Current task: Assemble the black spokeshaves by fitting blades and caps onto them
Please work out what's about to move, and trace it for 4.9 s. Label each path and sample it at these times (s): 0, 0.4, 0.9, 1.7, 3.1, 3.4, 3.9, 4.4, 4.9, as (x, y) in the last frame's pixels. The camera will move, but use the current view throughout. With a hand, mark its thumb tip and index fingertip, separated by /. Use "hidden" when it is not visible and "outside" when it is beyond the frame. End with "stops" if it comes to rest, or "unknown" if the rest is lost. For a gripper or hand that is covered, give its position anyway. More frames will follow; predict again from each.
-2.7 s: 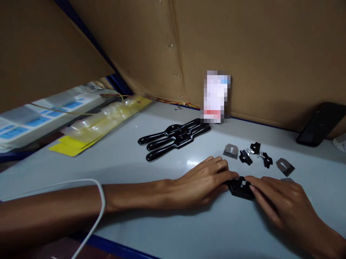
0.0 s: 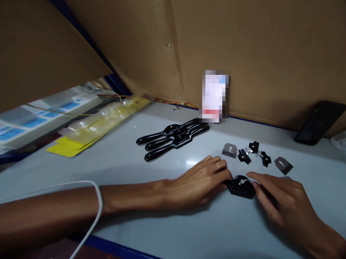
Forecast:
black spokeshave: (241, 187) (237, 188) (237, 193) (285, 238) (314, 160) stops
black spokeshave: (182, 141) (182, 141) (182, 141) (182, 141) (181, 144) (188, 150) (232, 191) (232, 191) (239, 200)
slotted steel blade: (283, 165) (283, 165) (283, 165) (283, 165) (283, 165) (283, 165) (275, 164) (284, 161) (243, 189)
left hand: (224, 183)/(229, 185) (224, 184)/(229, 185) (226, 186)/(230, 188) (229, 189)/(228, 192) (191, 151)/(198, 150) (195, 163)/(205, 160) (217, 192)/(231, 175) (215, 183)/(223, 180) (221, 193)/(226, 188)
right hand: (259, 184)/(246, 178) (249, 186)/(246, 186) (245, 183)/(246, 198) (298, 230)/(273, 223) (321, 148)/(315, 149) (294, 158)/(287, 160) (283, 165)/(271, 154) (282, 160)/(282, 155) (245, 184)/(243, 183)

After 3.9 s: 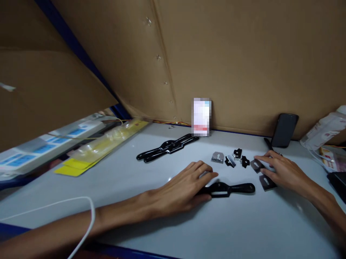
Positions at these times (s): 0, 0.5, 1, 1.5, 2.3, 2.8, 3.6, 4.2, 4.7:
slotted steel blade: (257, 165) (261, 161) (227, 186) (225, 192) (226, 192) hidden hidden hidden hidden
small black cap plate: (245, 162) (245, 162) (245, 162) (245, 162) (249, 162) (223, 191) (224, 193) stops
small silver screw: hidden hidden hidden hidden (240, 159) (240, 159) (240, 161) (227, 187) (224, 185)
left hand: (208, 194)/(219, 178) (206, 186)/(213, 183) (210, 192)/(215, 189) (211, 189)/(217, 188) (211, 191)/(218, 188) (212, 192)/(218, 189) (212, 191)/(218, 188) (211, 189)/(218, 188) (210, 188)/(218, 188)
right hand: (265, 166)/(255, 158) (259, 160)/(261, 157) (229, 182)/(229, 183) (227, 184)/(225, 190) (246, 162)/(251, 162) (226, 184)/(229, 192) (241, 162)/(240, 161) (228, 185)/(229, 193) (226, 184)/(223, 189)

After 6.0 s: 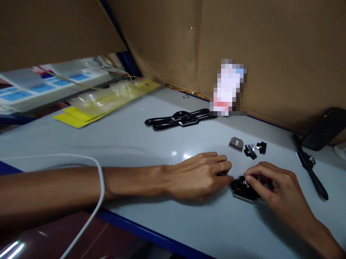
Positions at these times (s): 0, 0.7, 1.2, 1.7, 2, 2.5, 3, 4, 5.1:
left hand: (223, 181)/(228, 183) (224, 180)/(230, 182) (225, 181)/(229, 183) (224, 181)/(238, 174) (222, 180)/(236, 176) (222, 180)/(233, 179) (221, 180)/(235, 177) (223, 179)/(230, 181) (227, 182)/(228, 182)
right hand: (248, 174)/(245, 183) (247, 184)/(241, 190) (256, 177)/(246, 178) (248, 194)/(242, 172) (265, 184)/(265, 196) (266, 179)/(258, 184) (257, 179)/(248, 176) (252, 185)/(242, 182) (255, 195)/(244, 181)

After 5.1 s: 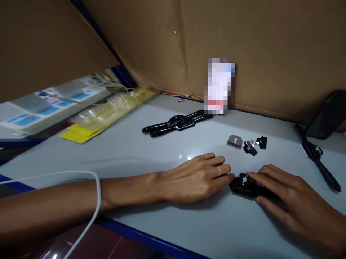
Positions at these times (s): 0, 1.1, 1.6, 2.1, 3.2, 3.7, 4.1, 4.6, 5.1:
black spokeshave: (244, 187) (238, 187) (238, 188) (237, 191) (239, 191) (286, 160) (310, 144) (317, 152) (317, 152)
black spokeshave: (185, 124) (185, 124) (185, 124) (185, 124) (185, 124) (185, 124) (181, 126) (205, 151) (231, 196)
black spokeshave: (177, 120) (177, 120) (177, 120) (177, 120) (177, 120) (177, 120) (177, 120) (197, 133) (197, 134)
small silver screw: (244, 179) (238, 180) (239, 181) (239, 184) (239, 188) hidden hidden hidden hidden
left hand: (227, 181)/(229, 180) (226, 193)/(233, 175) (227, 194)/(232, 176) (228, 202)/(238, 177) (227, 197)/(236, 180) (219, 146)/(218, 148) (186, 128)/(192, 124) (210, 153)/(216, 152) (222, 197)/(226, 187)
right hand: (258, 192)/(245, 178) (252, 191)/(235, 176) (251, 192)/(236, 176) (251, 191)/(237, 179) (235, 193)/(238, 190) unknown

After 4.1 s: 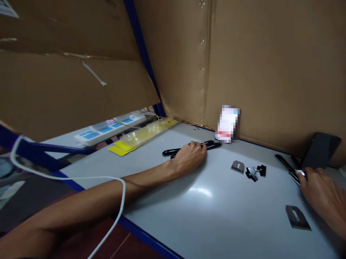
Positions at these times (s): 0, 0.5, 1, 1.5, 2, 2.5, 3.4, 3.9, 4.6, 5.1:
black spokeshave: (195, 150) (212, 172) (233, 214) (240, 207) (246, 212) (245, 216) (245, 218) stops
black spokeshave: (181, 150) (206, 157) stops
slotted steel blade: (297, 217) (297, 217) (293, 214) (292, 206) (250, 200) (244, 208) stops
small black cap plate: (262, 170) (262, 170) (262, 170) (262, 170) (262, 170) (262, 170) (262, 170) (262, 170) (262, 170) (272, 185)
left hand: (198, 152)/(202, 148) (216, 175)/(221, 175) (224, 218)/(228, 208) (225, 209)/(225, 203) (228, 204)/(229, 209) (230, 211)/(228, 209) (228, 214)/(225, 213) (229, 214)/(227, 212) (228, 217)/(228, 212) (228, 217)/(227, 211)
right hand: (299, 171)/(301, 182) (280, 173)/(276, 174) (301, 222)/(293, 215) (288, 206)/(293, 204) (250, 199)/(247, 198) (245, 202)/(237, 207) (246, 204)/(242, 213) (247, 203)/(245, 215) (272, 178)/(263, 169) (276, 182)/(265, 172)

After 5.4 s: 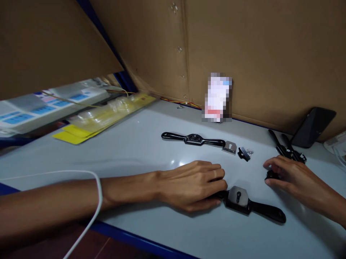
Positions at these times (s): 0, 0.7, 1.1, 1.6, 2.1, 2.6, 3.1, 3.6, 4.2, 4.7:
small black cap plate: (272, 176) (236, 199) stops
small silver screw: (250, 152) (250, 152) (250, 152) (250, 152) (258, 160) (264, 167) (265, 173) (271, 176) (265, 177) (241, 192)
left hand: (220, 199)/(220, 193) (221, 200)/(217, 194) (221, 200)/(217, 194) (220, 200)/(216, 195) (220, 198)/(218, 194) (219, 196)/(221, 193) (215, 197)/(237, 192) (216, 198)/(226, 194) (219, 195)/(221, 195) (218, 193)/(220, 195)
right hand: (266, 176)/(264, 171) (241, 189)/(234, 199) (244, 188)/(236, 196) (241, 189)/(239, 201) (256, 159)/(247, 152) (270, 171)/(259, 171) (274, 178)/(262, 176) (273, 177)/(267, 179) (262, 178)/(266, 181) (244, 189)/(241, 196)

